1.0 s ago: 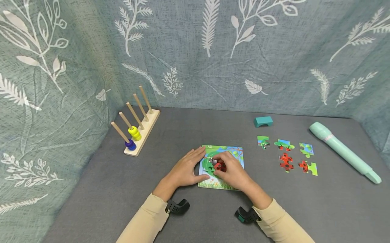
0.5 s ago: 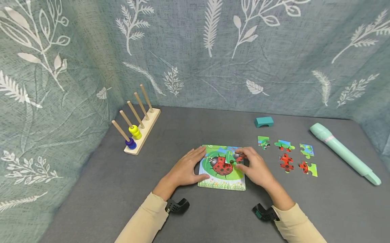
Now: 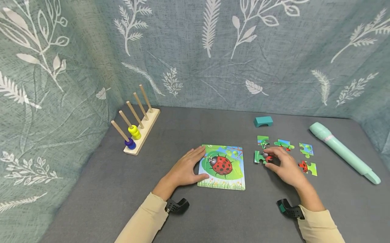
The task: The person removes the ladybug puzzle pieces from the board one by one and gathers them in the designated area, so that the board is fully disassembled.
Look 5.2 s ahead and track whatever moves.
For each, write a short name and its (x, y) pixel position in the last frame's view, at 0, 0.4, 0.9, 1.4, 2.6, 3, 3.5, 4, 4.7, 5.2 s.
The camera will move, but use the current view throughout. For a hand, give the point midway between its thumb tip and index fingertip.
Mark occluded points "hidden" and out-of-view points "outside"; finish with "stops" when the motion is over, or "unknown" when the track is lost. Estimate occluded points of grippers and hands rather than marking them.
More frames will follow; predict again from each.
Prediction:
lime and white corner puzzle piece with top tab: (236, 181) (236, 181) (236, 181) (236, 181) (236, 182) (236, 180) (236, 182) (240, 176) (291, 182) (309, 188)
right hand: (254, 156) (257, 158) (257, 157) (238, 163) (228, 180) (228, 179) (227, 179) (233, 175) (281, 182) (298, 186)

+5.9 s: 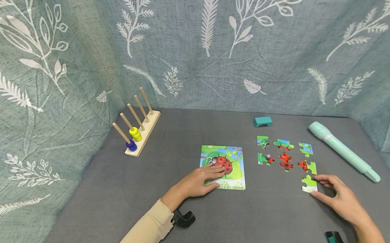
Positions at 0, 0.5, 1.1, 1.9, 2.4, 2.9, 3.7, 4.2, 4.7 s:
grass edge puzzle piece with ladybug legs: (223, 182) (223, 182) (223, 182) (222, 180) (221, 180) (222, 179) (222, 178) (234, 173) (265, 177)
left hand: (214, 177) (214, 177) (209, 172) (205, 170) unknown
right hand: (301, 182) (288, 176) (238, 170) (215, 177) (214, 179) (215, 178) (215, 177) (227, 172) (256, 175)

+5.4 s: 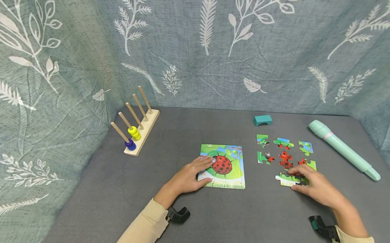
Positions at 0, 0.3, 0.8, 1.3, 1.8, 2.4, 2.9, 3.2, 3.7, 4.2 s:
pale blue and green corner puzzle piece: (207, 176) (207, 176) (207, 176) (207, 176) (207, 176) (207, 176) (207, 179) (208, 178) (209, 176) (236, 172)
right hand: (278, 179) (278, 177) (272, 172) (244, 168) (213, 168) (205, 175) (204, 176) (203, 174) (204, 173) (231, 170)

